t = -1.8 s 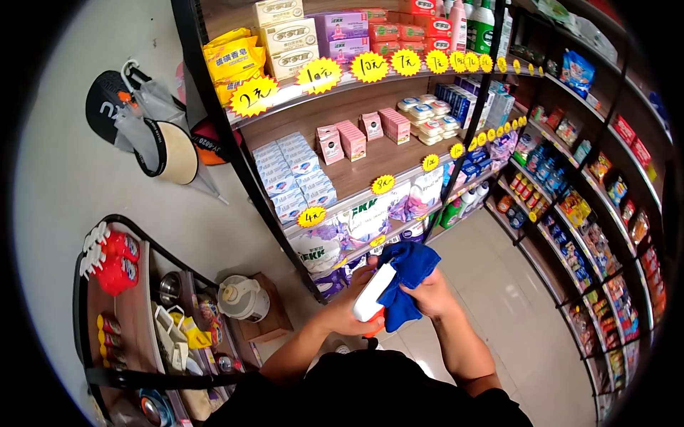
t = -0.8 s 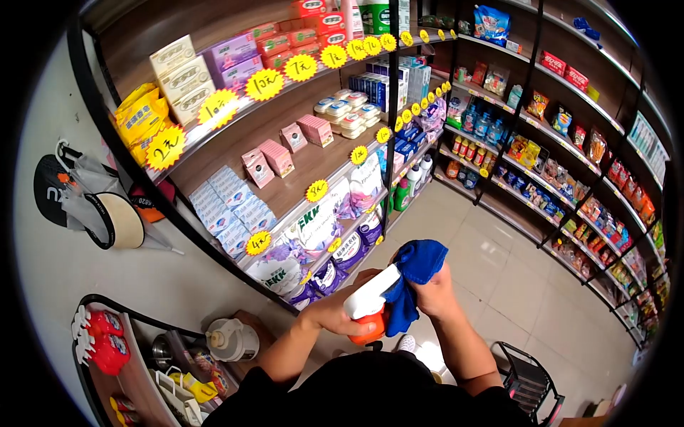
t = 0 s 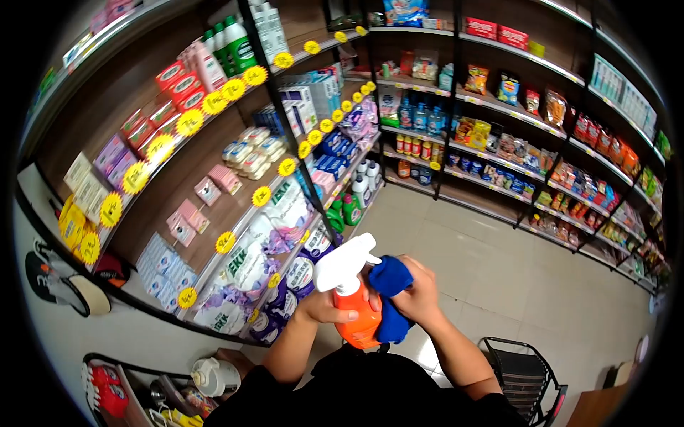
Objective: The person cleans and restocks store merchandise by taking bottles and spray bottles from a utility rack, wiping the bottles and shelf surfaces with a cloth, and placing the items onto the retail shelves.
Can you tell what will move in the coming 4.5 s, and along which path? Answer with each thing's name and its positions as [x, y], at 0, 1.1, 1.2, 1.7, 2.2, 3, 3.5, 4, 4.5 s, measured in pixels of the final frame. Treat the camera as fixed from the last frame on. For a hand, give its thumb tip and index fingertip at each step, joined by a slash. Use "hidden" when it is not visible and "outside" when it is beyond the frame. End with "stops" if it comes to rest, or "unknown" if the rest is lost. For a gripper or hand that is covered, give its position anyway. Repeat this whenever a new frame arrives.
blue cleaning cloth: [391, 290] [445, 132] [442, 132] [465, 97] [456, 103] [416, 86] [399, 96] [393, 88] [403, 80]
orange spray bottle: [355, 302] [426, 154] [424, 145] [451, 128] [443, 105] [403, 94] [380, 86] [386, 66] [382, 68]
left hand: [356, 321]/[367, 297] [435, 155]/[430, 148] [434, 151]/[428, 138] [456, 130]/[447, 120] [455, 122]/[448, 115] [410, 96]/[402, 89] [385, 86]/[379, 82] [385, 64]/[379, 65] [377, 62]/[369, 63]
right hand: [387, 278]/[390, 264] [434, 136]/[441, 115] [431, 139]/[438, 116] [463, 97]/[458, 87] [464, 104]/[456, 98] [413, 92]/[409, 88] [393, 99]/[387, 91] [381, 83]/[376, 90] [395, 74]/[379, 82]

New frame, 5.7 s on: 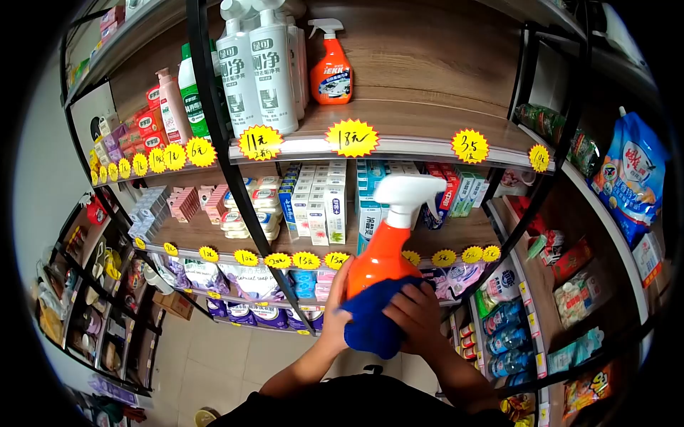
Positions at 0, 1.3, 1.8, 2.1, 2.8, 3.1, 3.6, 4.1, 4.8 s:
blue cleaning cloth: [376, 317] [407, 269] [392, 343] [421, 320] [430, 330] [460, 297] [453, 249] [441, 105] [390, 104]
orange spray bottle: [385, 259] [376, 292] [373, 279] [363, 285] [365, 270] [372, 264] [387, 184] [381, 49] [343, 69]
left hand: [379, 301]/[350, 257] [387, 332]/[382, 279] [365, 334]/[379, 282] [329, 320]/[375, 267] [314, 294]/[362, 259] [326, 293]/[377, 248] [320, 203]/[394, 170] [325, 53]/[332, 57] [334, 84]/[318, 76]
right hand: [384, 331]/[382, 306] [406, 258]/[398, 247] [382, 356]/[379, 344] [410, 332]/[410, 308] [425, 331]/[415, 322] [457, 302]/[457, 278] [418, 243]/[399, 174] [394, 66]/[396, 40] [352, 83]/[358, 73]

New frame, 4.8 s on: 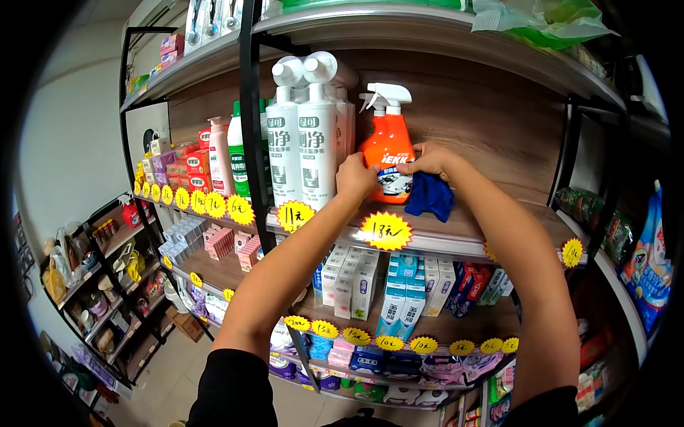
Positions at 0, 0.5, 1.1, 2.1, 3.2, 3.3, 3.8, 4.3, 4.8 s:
blue cleaning cloth: [430, 195] [422, 191] [418, 190] [403, 121] [422, 176] [381, 178] [165, 369] [129, 326] [114, 293]
orange spray bottle: [389, 152] [383, 153] [380, 151] [379, 153] [367, 158] [367, 158] [367, 158] hidden hidden
left hand: [377, 169]/[363, 158] [369, 168]/[361, 163] [365, 167]/[357, 159] [377, 186]/[367, 170] [253, 350]/[255, 338] [233, 362]/[235, 350] [169, 376]/[177, 373] [130, 323]/[128, 322] [109, 291]/[107, 290]
right hand: [395, 172]/[402, 158] [385, 169]/[391, 160] [382, 168]/[386, 159] [395, 113]/[399, 97] [414, 152]/[409, 141] [381, 151]/[380, 136] [158, 363]/[155, 355] [134, 331]/[137, 322] [118, 291]/[117, 289]

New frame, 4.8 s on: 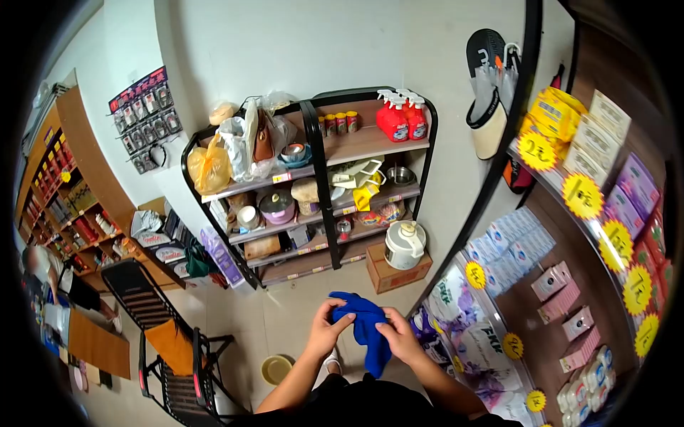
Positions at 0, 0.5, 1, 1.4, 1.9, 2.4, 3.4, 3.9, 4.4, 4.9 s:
blue cleaning cloth: [366, 326] [338, 226] [342, 168] [354, 145] [354, 142] [352, 143] [354, 144] stops
red spray bottle: [397, 123] [397, 123] [397, 123] [395, 122] [388, 122] [369, 118] stops
red spray bottle: [416, 120] [416, 120] [416, 120] [416, 120] [416, 120] [416, 120] [415, 120] [415, 125] [386, 126] [374, 120]
left hand: [353, 316]/[346, 305] [335, 223]/[340, 221] [340, 165]/[339, 163] [352, 143]/[351, 142] [352, 139]/[352, 139] [351, 141]/[351, 141] [353, 141]/[353, 142] [357, 140]/[357, 140] stops
right hand: [377, 325]/[374, 313] [338, 221]/[339, 216] [392, 137]/[401, 137] [396, 115]/[408, 113] [387, 117]/[396, 114] [367, 112]/[377, 109] [408, 115]/[420, 116] [405, 125]/[421, 116] [377, 128]/[394, 117] [366, 123]/[385, 114]

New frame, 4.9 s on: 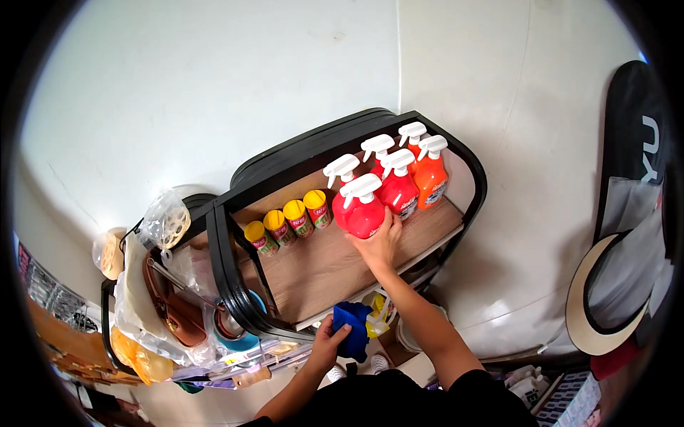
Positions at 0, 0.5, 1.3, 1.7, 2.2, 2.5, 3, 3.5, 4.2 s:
blue cleaning cloth: [351, 329] [351, 325] [376, 304] [391, 273] [407, 365] [415, 420] outside hidden hidden
orange spray bottle: [430, 177] [430, 175] [449, 209] [421, 285] [379, 346] [373, 390] outside outside hidden
left hand: [348, 326]/[347, 315] [349, 322]/[347, 312] [374, 306]/[360, 289] [420, 327]/[402, 278] [348, 392]/[373, 343] [332, 422]/[372, 390] outside unknown
right hand: [351, 235]/[388, 207] [432, 175]/[455, 168] [451, 200]/[465, 186] [427, 275]/[438, 253] [424, 328]/[401, 316] [386, 399]/[373, 382] outside unknown

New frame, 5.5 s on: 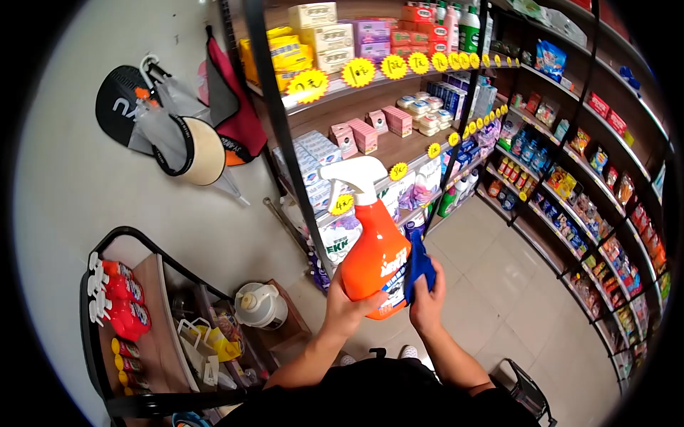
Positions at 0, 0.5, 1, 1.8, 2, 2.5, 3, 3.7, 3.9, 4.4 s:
blue cleaning cloth: [418, 264] [511, 213] [548, 223] [531, 130] [516, 117] [528, 115] [559, 143] [570, 127] [568, 126] [549, 118]
orange spray bottle: [375, 254] [488, 231] [528, 216] [504, 172] [499, 164] [506, 151] [547, 161] [561, 153] [555, 146] [538, 128]
left hand: [388, 296]/[368, 254] [501, 268]/[478, 228] [538, 246]/[523, 217] [504, 193]/[496, 170] [501, 182]/[494, 160] [511, 166]/[500, 150] [548, 169]/[543, 160] [564, 161]/[557, 152] [557, 153]/[552, 146] [536, 131]/[536, 128]
right hand: [418, 274]/[420, 259] [510, 218]/[515, 202] [542, 235]/[553, 215] [525, 132]/[526, 124] [513, 126]/[514, 113] [524, 111]/[526, 107] [560, 131]/[551, 132] [569, 134]/[571, 123] [565, 130]/[567, 121] [548, 109]/[545, 109]

